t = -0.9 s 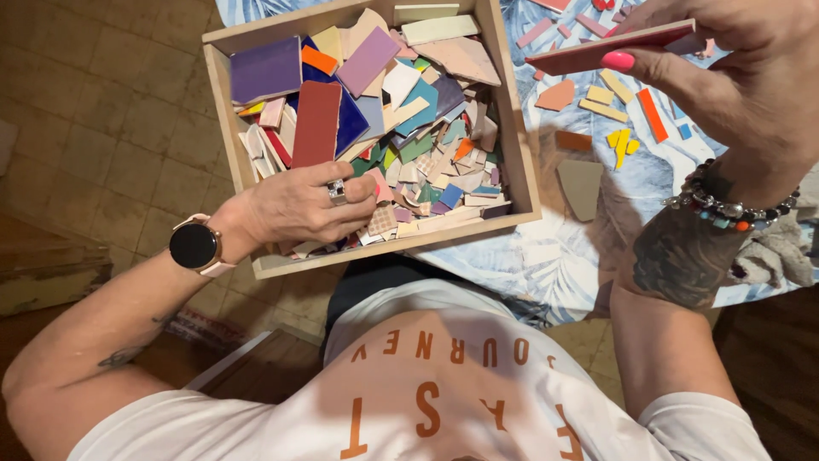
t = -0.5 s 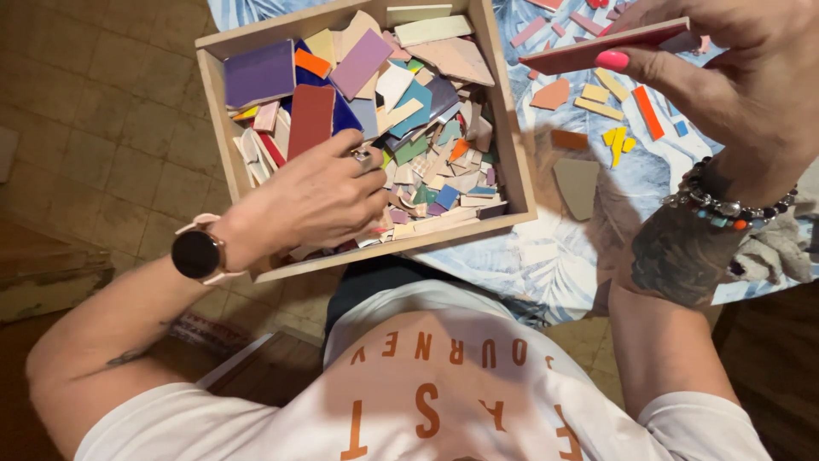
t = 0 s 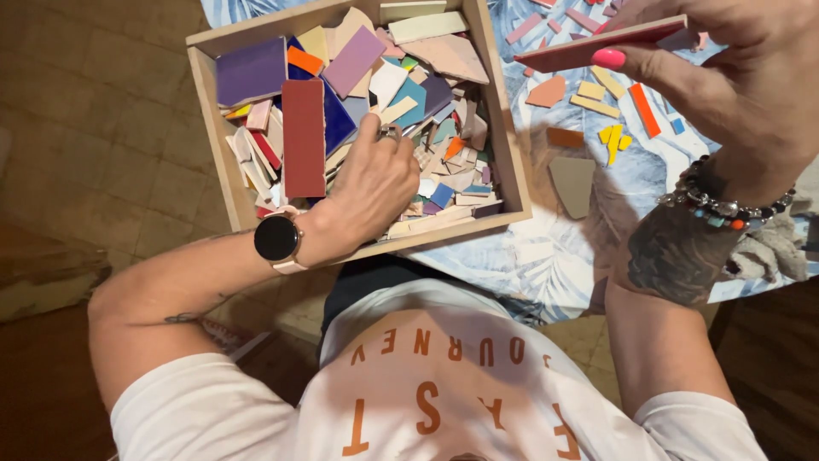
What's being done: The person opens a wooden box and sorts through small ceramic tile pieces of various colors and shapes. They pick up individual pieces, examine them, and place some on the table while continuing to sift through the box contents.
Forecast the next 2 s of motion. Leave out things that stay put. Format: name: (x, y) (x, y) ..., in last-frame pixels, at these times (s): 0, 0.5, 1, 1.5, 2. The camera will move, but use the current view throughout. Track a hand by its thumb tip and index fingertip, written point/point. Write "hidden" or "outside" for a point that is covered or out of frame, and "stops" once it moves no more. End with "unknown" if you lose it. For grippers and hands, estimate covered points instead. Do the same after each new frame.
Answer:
small pink tile shard: hidden (411, 182) (411, 183) (419, 162) (416, 189)
left hand: (400, 167)/(385, 172) (420, 154)/(397, 179) (413, 149)/(373, 178) (428, 136)/(372, 155) (426, 160)/(397, 186)

